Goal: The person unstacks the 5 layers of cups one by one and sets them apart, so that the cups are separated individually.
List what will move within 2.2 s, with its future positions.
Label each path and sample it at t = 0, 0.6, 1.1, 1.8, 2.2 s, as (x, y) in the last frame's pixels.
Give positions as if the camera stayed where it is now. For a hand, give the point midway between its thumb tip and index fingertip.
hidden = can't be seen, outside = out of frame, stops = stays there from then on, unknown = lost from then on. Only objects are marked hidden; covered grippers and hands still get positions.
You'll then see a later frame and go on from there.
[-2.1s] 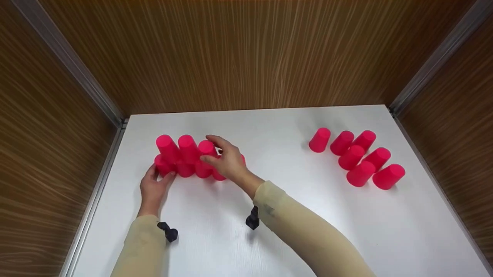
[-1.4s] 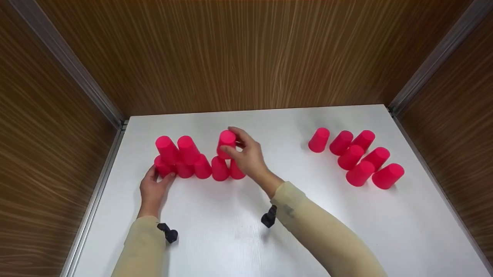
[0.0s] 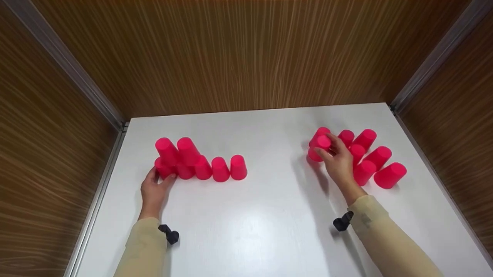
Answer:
red plastic cup: (319, 148) (327, 155) (327, 155) (321, 159) (321, 159)
right hand: (325, 139) (333, 145) (332, 146) (334, 139) (316, 125)

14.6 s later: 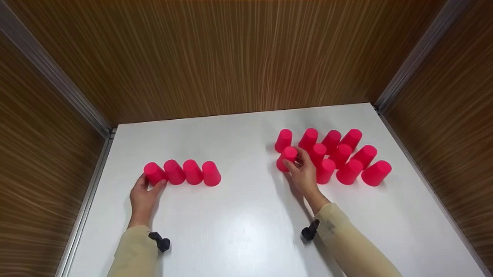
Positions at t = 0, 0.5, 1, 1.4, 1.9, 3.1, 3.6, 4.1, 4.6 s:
red plastic cup: (211, 173) (211, 173) (211, 173) (211, 173) (211, 173) (212, 173) (232, 172) (261, 169) (283, 172)
right hand: (292, 152) (296, 150) (295, 150) (295, 144) (265, 144) (213, 167) (235, 164) (265, 162) (288, 164)

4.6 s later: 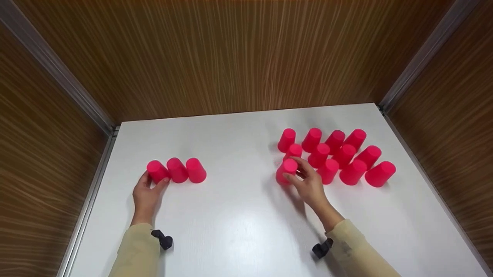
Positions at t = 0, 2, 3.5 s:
red plastic cup: (287, 172) (301, 170) (301, 170)
red plastic cup: (196, 170) (196, 170) (229, 156)

